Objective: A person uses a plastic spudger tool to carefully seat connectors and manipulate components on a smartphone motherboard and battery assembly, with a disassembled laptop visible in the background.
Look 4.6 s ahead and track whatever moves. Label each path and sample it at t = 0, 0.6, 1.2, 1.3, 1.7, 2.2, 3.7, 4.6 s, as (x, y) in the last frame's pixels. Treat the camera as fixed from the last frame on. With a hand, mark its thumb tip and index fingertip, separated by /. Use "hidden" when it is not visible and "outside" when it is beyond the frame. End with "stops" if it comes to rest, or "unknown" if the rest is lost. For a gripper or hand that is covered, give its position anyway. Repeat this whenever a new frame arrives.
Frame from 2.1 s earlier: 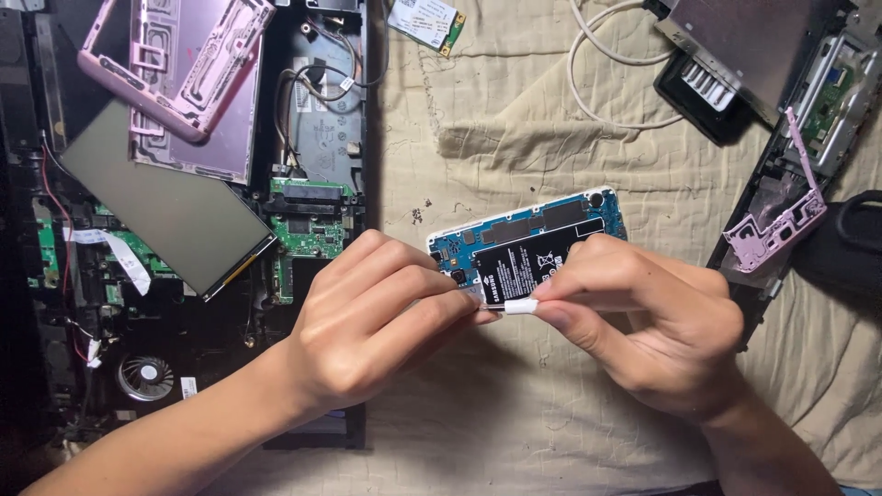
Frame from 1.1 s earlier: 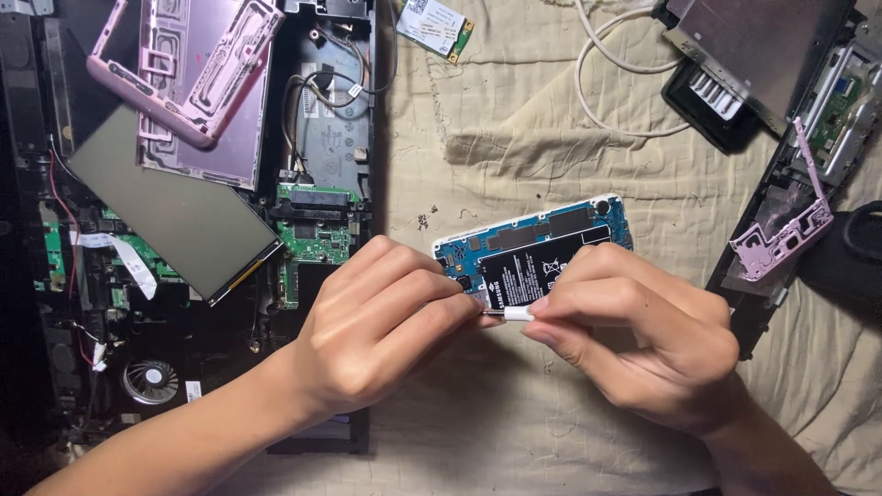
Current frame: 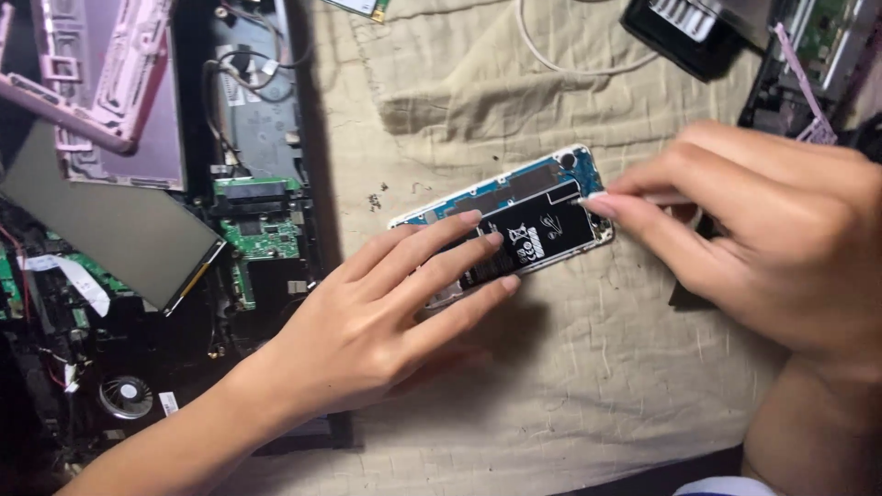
white precision screwdriver: (650, 198) (670, 167) (647, 169) (648, 170) (647, 170) (648, 175) (683, 142) (667, 148)
opened Samsung smartphone: (502, 230) (511, 217) stops
left hand: (475, 322)/(506, 278) (467, 300)/(503, 278) (460, 296)/(498, 276) (461, 296)/(498, 274) (461, 295)/(499, 274) (459, 294)/(496, 274) (471, 294)/(488, 281) (470, 293)/(487, 277)
right hand: (588, 192)/(623, 199) (596, 142)/(633, 166) (580, 148)/(618, 170) (579, 147)/(618, 170) (578, 146)/(617, 169) (581, 142)/(621, 164) (600, 145)/(623, 150) (589, 150)/(608, 154)

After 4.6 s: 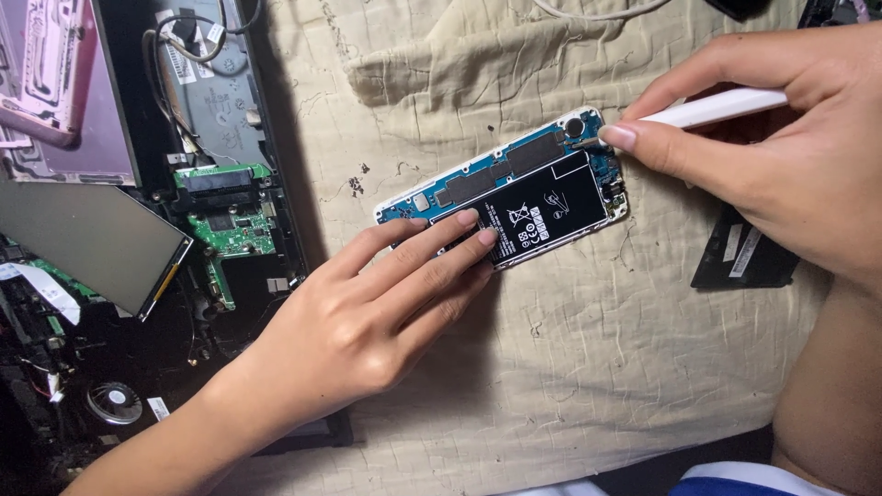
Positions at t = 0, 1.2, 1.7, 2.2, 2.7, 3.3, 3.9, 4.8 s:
white precision screwdriver: (693, 113) (637, 154) (630, 152) (668, 136) (662, 132) (649, 148) (648, 144) (630, 147)
left hand: (465, 292)/(484, 272) (458, 291)/(485, 271) (458, 291)/(485, 270) (456, 287)/(485, 269) (457, 286)/(486, 266) (459, 285)/(489, 266) (444, 291)/(497, 258) (445, 296)/(495, 263)
right hand: (598, 119)/(621, 123) (614, 128)/(616, 122) (625, 137)/(614, 118) (648, 99)/(628, 94) (642, 95)/(619, 97) (614, 96)/(607, 95) (582, 111)/(600, 90) (632, 128)/(618, 103)

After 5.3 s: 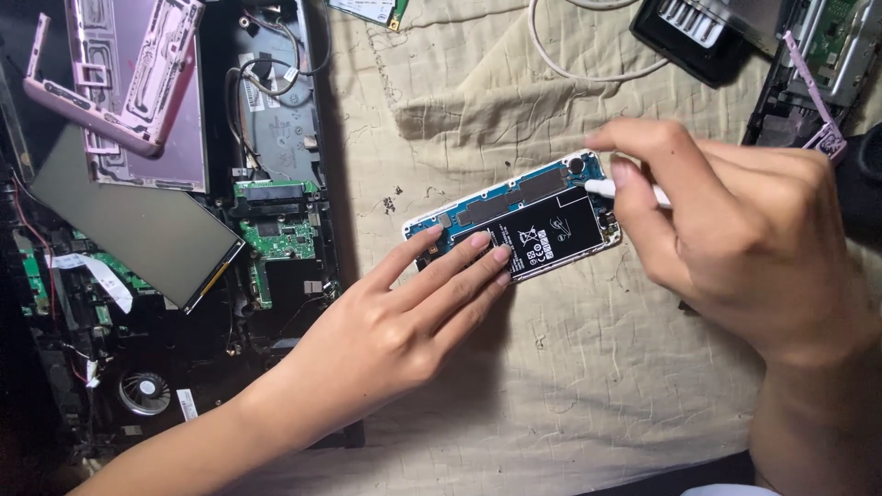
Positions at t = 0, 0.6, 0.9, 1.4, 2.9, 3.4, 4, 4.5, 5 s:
white precision screwdriver: (631, 193) (622, 190) (635, 190) (620, 188) (642, 169) (597, 168) (662, 156) (646, 182) (607, 229)
opened Samsung smartphone: (513, 225) (513, 225) (512, 227) (512, 226) (510, 235) (510, 240) (526, 232) (528, 230) (542, 219)
left hand: (461, 304)/(506, 279) (462, 306)/(507, 279) (461, 305)/(507, 278) (461, 303)/(507, 278) (458, 304)/(505, 281) (466, 311)/(505, 286) (435, 287)/(406, 317) (465, 288)/(416, 319) (499, 290)/(460, 251)
right hand: (620, 158)/(607, 144) (616, 176)/(615, 160) (612, 161)/(611, 153) (612, 183)/(608, 160) (619, 167)/(608, 148) (579, 154)/(574, 156) (675, 131)/(657, 134) (657, 158)/(636, 159) (617, 208)/(594, 205)

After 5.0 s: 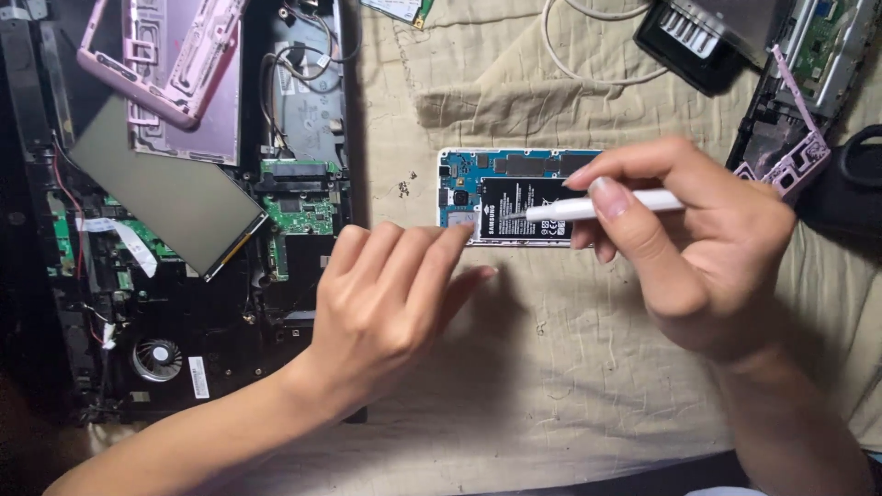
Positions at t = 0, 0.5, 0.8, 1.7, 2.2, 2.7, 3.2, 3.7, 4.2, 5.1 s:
white precision screwdriver: (593, 208) (562, 241) (559, 247) (558, 253) (565, 251) (567, 250) (561, 264) (546, 279) (520, 284) (481, 289)
left hand: (493, 263)/(459, 226) (471, 264)/(459, 252) (484, 270)/(456, 254) (470, 265)/(457, 262) (463, 265)/(469, 248) (457, 264)/(470, 242) (456, 281)/(458, 258) (450, 307)/(467, 284) (449, 306)/(466, 280) (456, 298)/(467, 288)
right hand: (602, 187)/(582, 187) (568, 224)/(545, 223) (559, 234)/(539, 229) (545, 247)/(526, 239) (558, 241)/(539, 235) (564, 238)/(543, 234) (544, 276)/(537, 252) (551, 292)/(536, 264) (532, 299)/(519, 270) (514, 295)/(492, 281)

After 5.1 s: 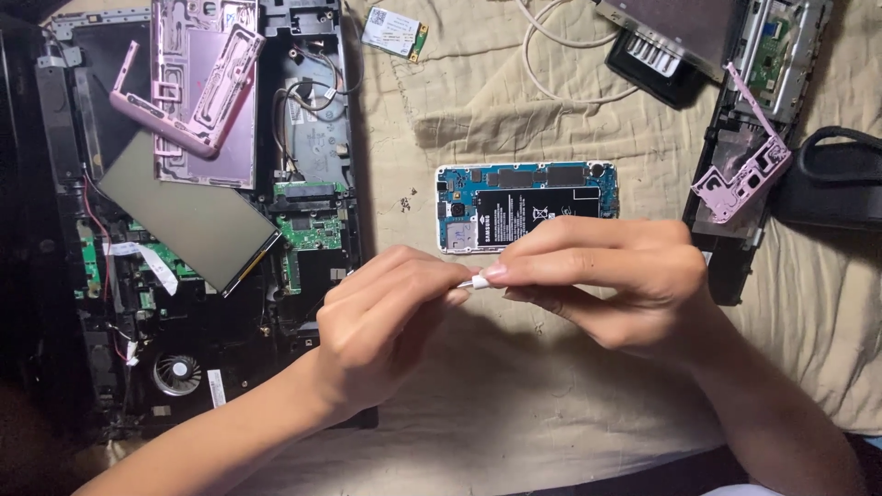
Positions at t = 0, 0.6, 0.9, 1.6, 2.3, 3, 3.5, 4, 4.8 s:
white precision screwdriver: (482, 281) (557, 205) (577, 122) (458, 183) (467, 181) stops
opened Samsung smartphone: (526, 208) (526, 208) (526, 208) (486, 208) (492, 213) stops
left hand: (461, 290)/(470, 281) (477, 311)/(454, 237) (480, 299)/(503, 270) (475, 292)/(497, 261) (476, 291)/(495, 267) (475, 291)/(495, 267) (472, 294)/(508, 257) (467, 291)/(501, 247) (467, 292)/(499, 246)
right hand: (513, 284)/(492, 273) (559, 217)/(574, 193) (545, 135)/(546, 137) (468, 188)/(502, 187) (470, 188)/(505, 183) (474, 186)/(507, 182) stops

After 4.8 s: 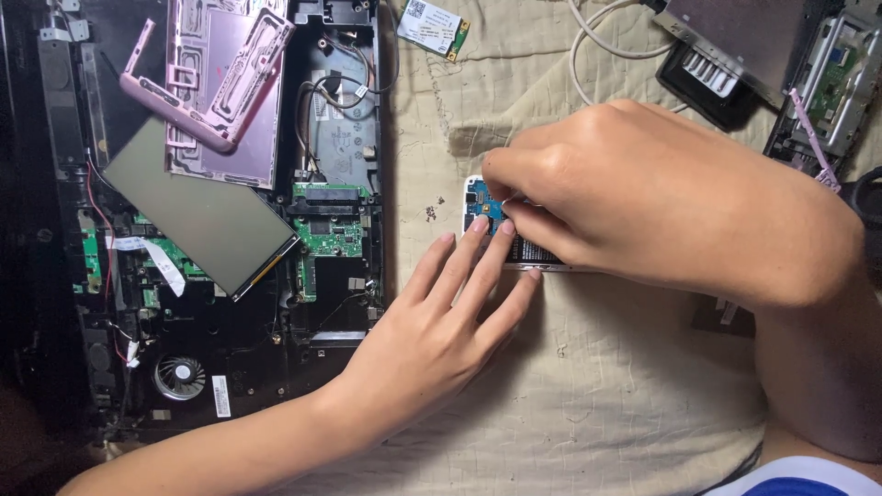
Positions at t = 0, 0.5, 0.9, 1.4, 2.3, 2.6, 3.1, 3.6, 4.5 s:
white precision screwdriver: (510, 201) (512, 197) (513, 195) (515, 192) (519, 185) (520, 186) (521, 183) (521, 183) (501, 191)
right hand: (518, 205)/(554, 207) (516, 199)/(552, 201) (516, 196)/(551, 199) (515, 195)/(551, 199) (519, 193)/(552, 193) (519, 193)/(553, 196) (519, 189)/(554, 192) (520, 190)/(558, 191) (500, 197)/(542, 194)

